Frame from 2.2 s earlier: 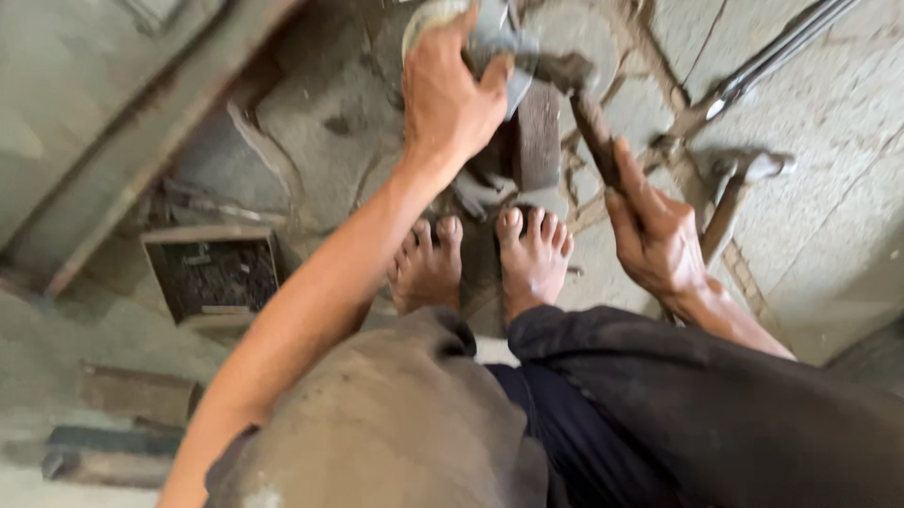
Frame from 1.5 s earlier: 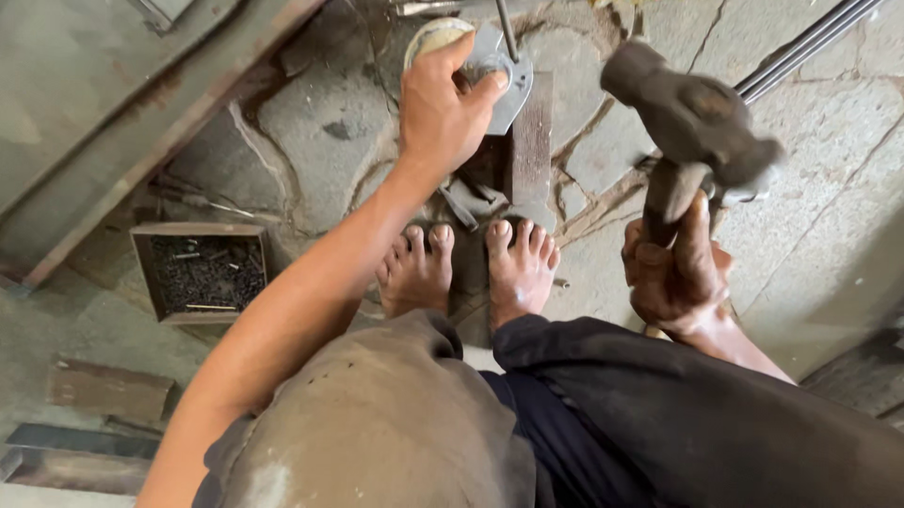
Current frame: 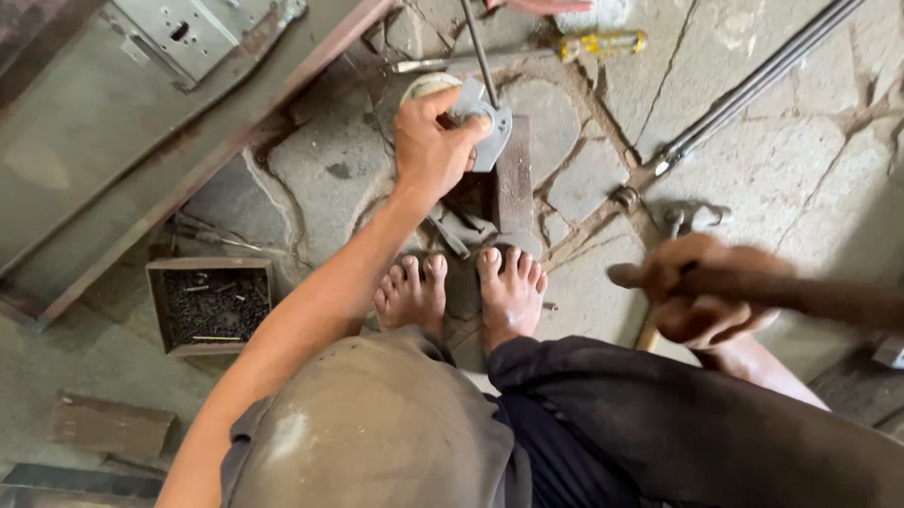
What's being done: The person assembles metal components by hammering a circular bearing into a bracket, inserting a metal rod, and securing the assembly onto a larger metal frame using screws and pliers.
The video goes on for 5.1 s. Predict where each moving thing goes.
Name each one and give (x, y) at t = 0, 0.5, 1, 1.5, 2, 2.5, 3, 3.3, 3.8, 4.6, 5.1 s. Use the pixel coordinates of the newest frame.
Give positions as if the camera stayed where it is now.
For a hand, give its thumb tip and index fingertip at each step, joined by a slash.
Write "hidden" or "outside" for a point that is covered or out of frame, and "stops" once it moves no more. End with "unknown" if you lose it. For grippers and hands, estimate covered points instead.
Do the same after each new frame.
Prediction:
ball-peen hammer with dark wooden handle: (798, 296) (582, 187) (592, 166) (792, 282) (626, 191) (564, 185) (627, 193) (610, 196) (651, 220) stops
grey metal lock plate with straight rod: (480, 124) (479, 123) (483, 119) (483, 125) (482, 124) (479, 120) (479, 122) (473, 119) (576, 180) (434, 88) (435, 54)
left hand: (482, 126)/(478, 109) (484, 118)/(480, 100) (488, 116)/(478, 90) (488, 123)/(480, 105) (486, 123)/(474, 100) (483, 120)/(477, 104) (483, 120)/(476, 100) (479, 113)/(460, 82) (559, 144)/(583, 170) (387, 36)/(420, 106) (430, 25)/(421, 61)
right hand: (610, 252)/(617, 220) (607, 238)/(610, 213) (601, 237)/(604, 218) (586, 249)/(589, 237) (591, 231)/(594, 226) (598, 234)/(600, 237) (613, 232)/(603, 230) (604, 234)/(595, 251) (654, 139)/(712, 88) (501, 193)/(504, 223) (500, 194)/(503, 235)

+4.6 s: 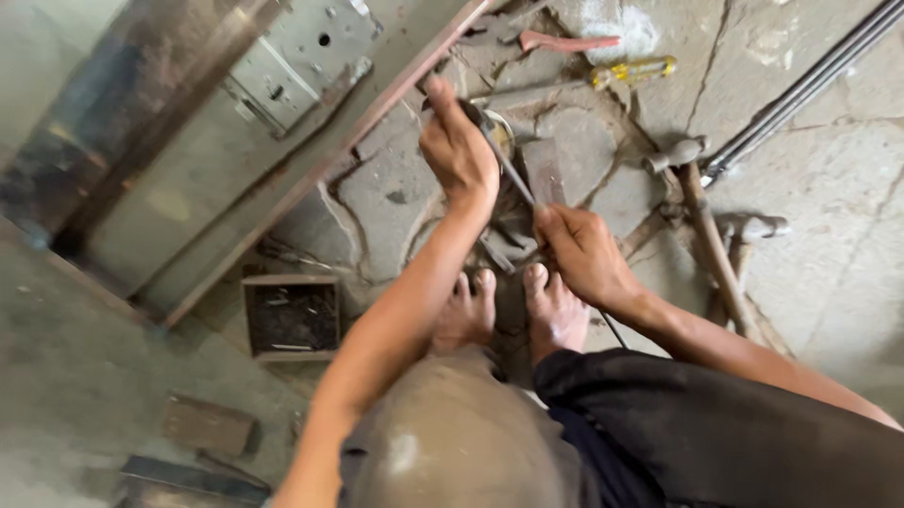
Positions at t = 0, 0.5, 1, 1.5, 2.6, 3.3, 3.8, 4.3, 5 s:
grey metal lock plate with straight rod: (477, 120) (478, 92) (476, 101) (460, 131) (851, 107) stops
left hand: (436, 80)/(466, 137) (473, 67)/(466, 98) (448, 48)/(470, 98) (421, 103)/(423, 128) (352, 111)/(347, 89) (218, 382)/(227, 391) outside (305, 490)/(302, 487) (328, 497)/(327, 491)
right hand: (543, 211)/(548, 239) (542, 211)/(547, 250) (546, 210)/(550, 249) (577, 210)/(579, 228) (596, 33)/(567, 30) (555, 95)/(558, 75) unknown

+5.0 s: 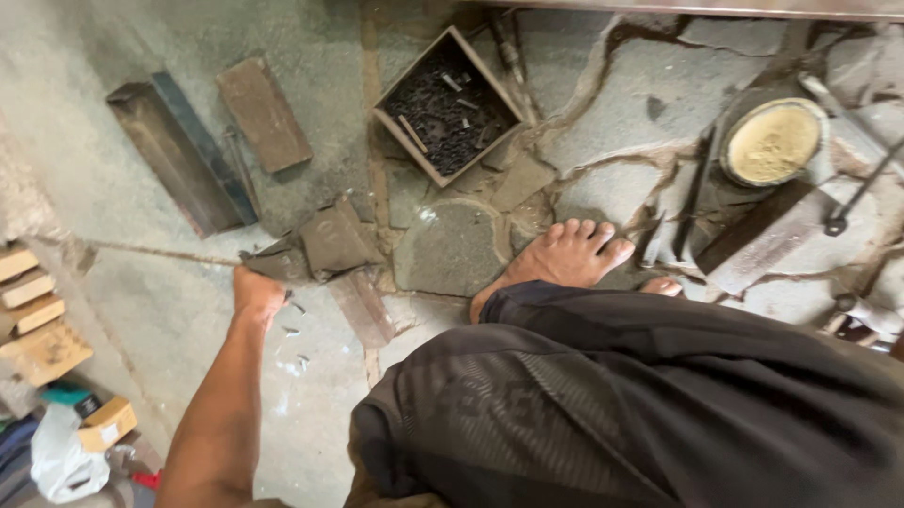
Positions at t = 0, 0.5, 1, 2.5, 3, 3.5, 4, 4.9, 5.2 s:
grey metal lock plate with straight rod: outside outside outside outside outside outside outside outside (760, 199)
long bent steel rod: (876, 172) (876, 172) (876, 172) outside outside outside outside outside outside
left hand: (283, 270)/(285, 266) (252, 276)/(255, 279) (637, 233)/(619, 233) outside/(894, 201) (866, 153)/(867, 145) (833, 165)/(840, 138) (850, 171)/(855, 159) outside (784, 197)/(758, 213)
right hand: (878, 247)/(896, 231) outside (731, 282)/(755, 257) (825, 271)/(815, 269) (804, 217)/(812, 213) (788, 212)/(805, 206) outside (856, 349)/(828, 366) (698, 279)/(679, 273)

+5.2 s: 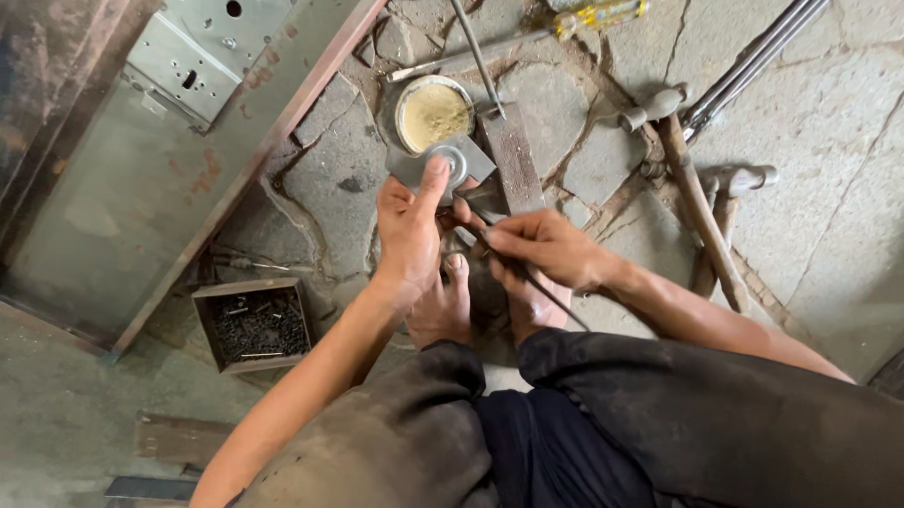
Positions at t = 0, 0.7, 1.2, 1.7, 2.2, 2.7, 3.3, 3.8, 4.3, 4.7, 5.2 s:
ball-peen hammer with dark wooden handle: (692, 190) (692, 190) (692, 190) (692, 190) (692, 190) (692, 190) (692, 190) (692, 190) (671, 161) (578, 163) (549, 161)
grey metal lock plate with straight rod: (445, 165) (447, 175) (454, 177) (456, 176) (456, 175) (462, 146) (479, 134) stops
long bent steel rod: (470, 40) (482, 65) (487, 96) (488, 99) (488, 103) (486, 106) (489, 92) (494, 90) (429, 94) (414, 89) (419, 85)
left hand: (442, 158)/(460, 169) (435, 169)/(457, 179) (444, 171)/(470, 184) (445, 168)/(471, 182) (446, 168)/(470, 181) (457, 139)/(471, 152) (476, 124)/(481, 135) (469, 129)/(477, 139) (474, 126)/(478, 130) stops
right hand: (503, 228)/(498, 231) (490, 88)/(494, 88) (488, 90)/(490, 86) (487, 87)/(489, 87) (486, 89)/(490, 88) (485, 88)/(488, 89) (486, 90)/(495, 94) (490, 93)/(499, 94) (679, 171)/(702, 160) (640, 219)/(642, 160) (621, 221)/(623, 172)

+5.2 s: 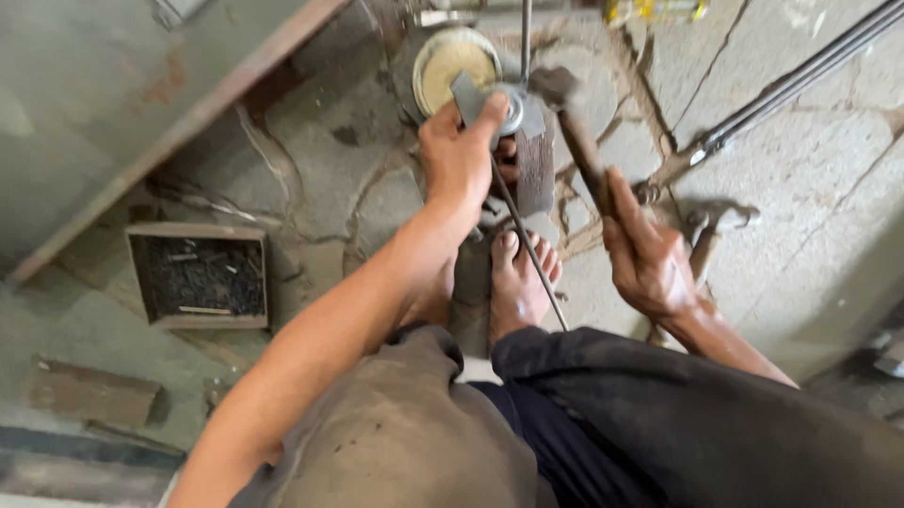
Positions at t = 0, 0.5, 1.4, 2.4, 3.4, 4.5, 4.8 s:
ball-peen hammer with dark wooden handle: (586, 158) (688, 213) (585, 172) (886, 233) (586, 153) (581, 167) (663, 146)
long bent steel rod: (525, 35) (525, 35) outside (529, 6) outside outside outside
right hand: (624, 232)/(641, 183) (625, 247)/(648, 215) (618, 232)/(625, 202) (695, 252)/(700, 203) (642, 216)/(638, 176) (623, 229)/(633, 183) (656, 218)/(683, 175)

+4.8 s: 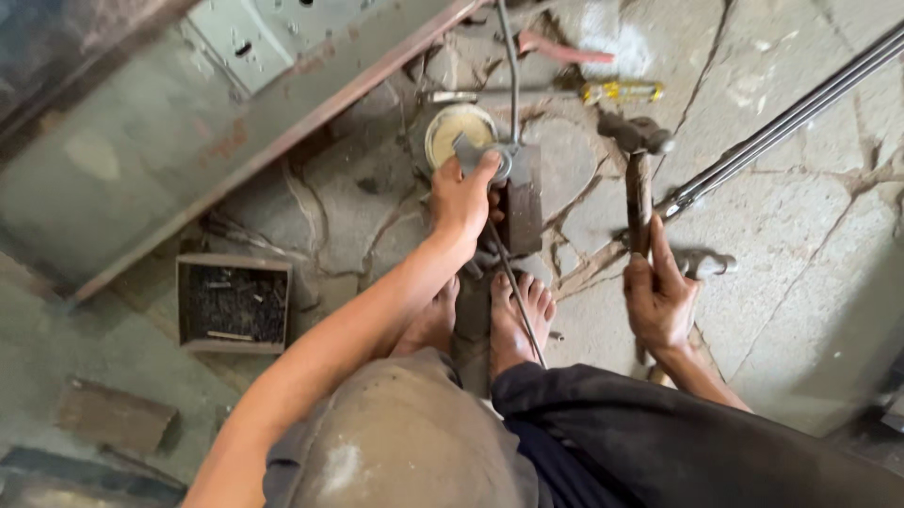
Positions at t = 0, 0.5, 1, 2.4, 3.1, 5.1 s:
grey metal lock plate with straight rod: (493, 162) (506, 146) (438, 166) (305, 251) (364, 264) (353, 208)
long bent steel rod: (511, 59) (510, 3) (70, 105) outside (67, 316) (92, 297)
left hand: (493, 153)/(490, 165) (450, 75)/(502, 148) (19, 101)/(143, 118) outside outside/(94, 332) (176, 247)/(234, 277)
right hand: (640, 261)/(660, 223) (596, 249)/(561, 230) (571, 197)/(572, 209) (482, 197)/(511, 203) (517, 226)/(541, 227) unknown

